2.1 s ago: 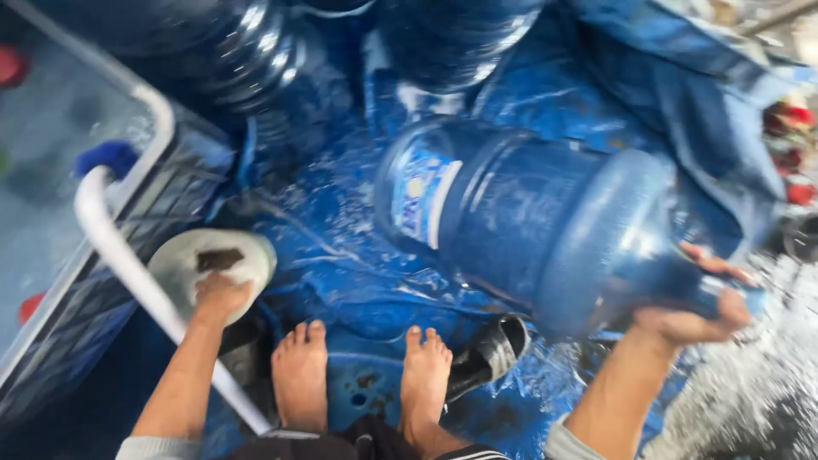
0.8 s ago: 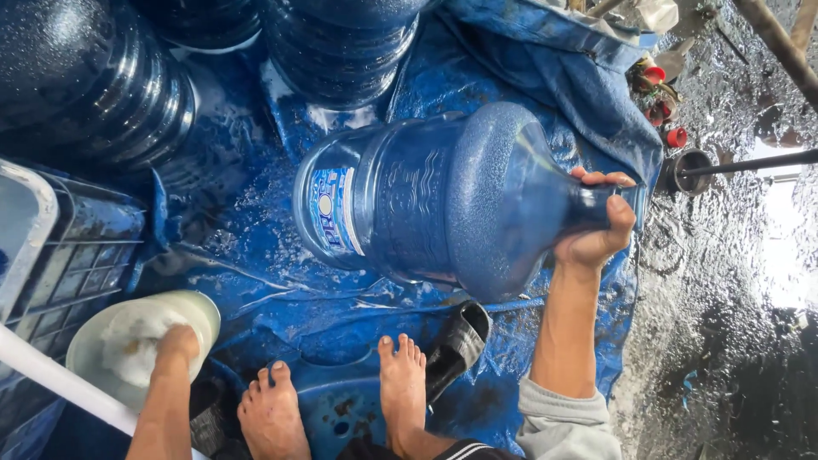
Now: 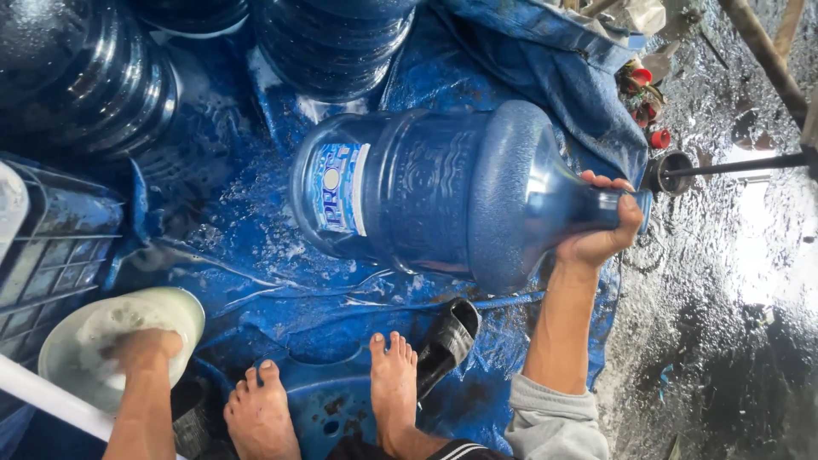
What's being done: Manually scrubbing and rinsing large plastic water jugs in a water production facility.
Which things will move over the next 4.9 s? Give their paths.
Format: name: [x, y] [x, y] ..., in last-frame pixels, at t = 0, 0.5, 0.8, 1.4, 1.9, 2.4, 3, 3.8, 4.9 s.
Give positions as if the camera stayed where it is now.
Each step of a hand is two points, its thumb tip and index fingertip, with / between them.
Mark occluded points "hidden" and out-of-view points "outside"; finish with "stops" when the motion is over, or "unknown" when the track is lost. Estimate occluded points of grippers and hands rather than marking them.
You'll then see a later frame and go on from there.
large blue plastic water jug: [450, 192] [459, 192] [462, 189] [472, 195] [479, 174] [471, 185] [452, 186] [423, 222] [419, 227]
wooden hand scrub brush: hidden [158, 331] [157, 330] [154, 330] [142, 337] [169, 308] [216, 258] [390, 173] [351, 146]
left hand: [170, 343]/[135, 342] [170, 327]/[144, 330] [173, 334]/[157, 331] [175, 328]/[146, 326] [156, 324]/[131, 317] [186, 321]/[179, 318] [234, 269]/[224, 230] [379, 173]/[375, 131] [367, 156]/[367, 126]
right hand: [628, 204]/[619, 183] [639, 218]/[624, 203] [636, 219]/[621, 209] [641, 220]/[615, 201] [642, 230]/[607, 201] [638, 216]/[621, 198] [614, 202]/[605, 186] [564, 251]/[575, 224] [563, 258]/[572, 228]

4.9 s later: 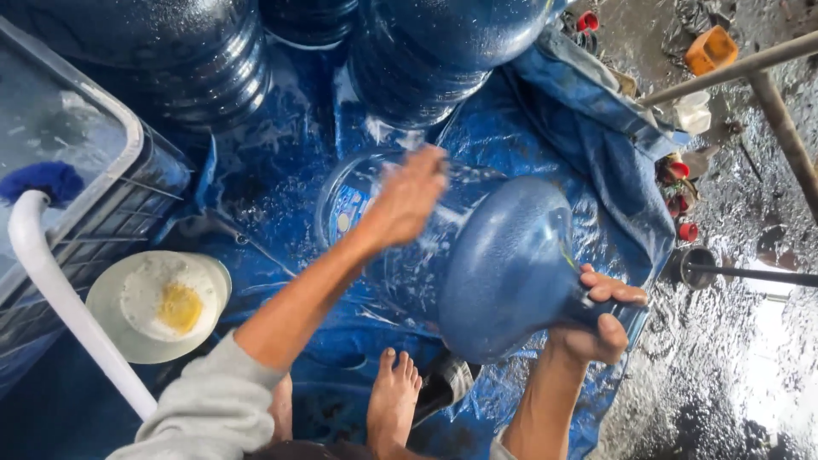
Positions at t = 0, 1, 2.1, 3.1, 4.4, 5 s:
large blue plastic water jug: [470, 258] [484, 250] [481, 237] [485, 241] [465, 261] [468, 259]
wooden hand scrub brush: [435, 170] [437, 178] [444, 223] [397, 227] [397, 203] [396, 204]
left hand: [449, 182]/[451, 156] [440, 190]/[433, 151] [439, 231]/[433, 182] [406, 238]/[387, 192] [405, 211]/[391, 168] [406, 209]/[391, 167]
right hand: [604, 322]/[618, 297] [626, 309]/[648, 291] [620, 286]/[638, 274] [613, 288]/[633, 274] [599, 326]/[616, 293] [592, 326]/[610, 296]

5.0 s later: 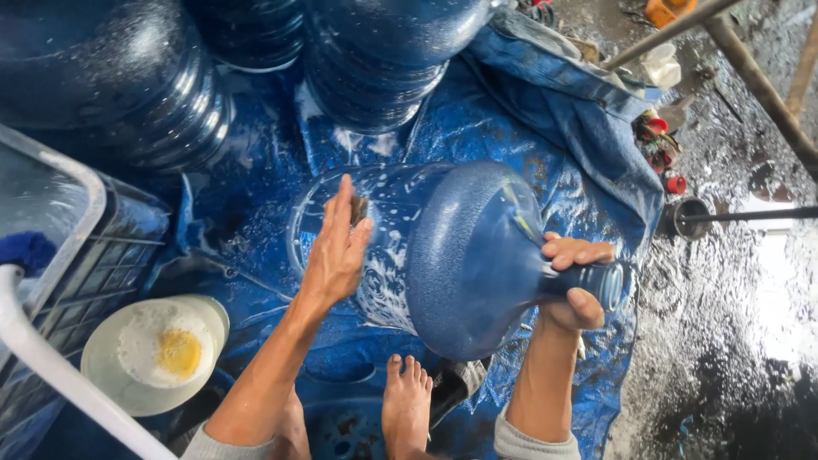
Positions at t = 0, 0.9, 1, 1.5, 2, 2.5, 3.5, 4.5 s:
large blue plastic water jug: [441, 253] [454, 251] stops
right hand: [572, 298]/[585, 264] [560, 292]/[574, 261] stops

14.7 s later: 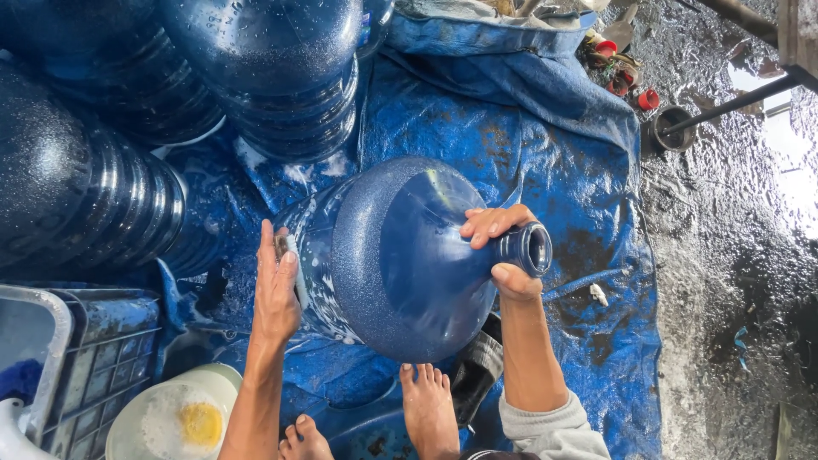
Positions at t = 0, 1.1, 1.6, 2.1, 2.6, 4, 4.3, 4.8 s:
large blue plastic water jug: [394, 258] [393, 258] [394, 259] [395, 258] [395, 257] [407, 260] [428, 251] [456, 241]
wooden hand scrub brush: [286, 249] [284, 250] [285, 249] [284, 250] [284, 249] [297, 243] [329, 246] [376, 265]
left hand: [289, 255]/[266, 222] [288, 254]/[265, 223] [288, 255]/[265, 224] [288, 255]/[265, 224] [289, 255]/[265, 224] [300, 233]/[287, 201] [335, 232]/[326, 188] [392, 271]/[358, 198]
right hand: [493, 272]/[496, 237] [492, 274]/[495, 238] [491, 274]/[493, 238] [489, 274]/[492, 239] [489, 275]/[492, 240] [492, 270]/[492, 241] [499, 260]/[498, 234] [505, 243]/[507, 214]

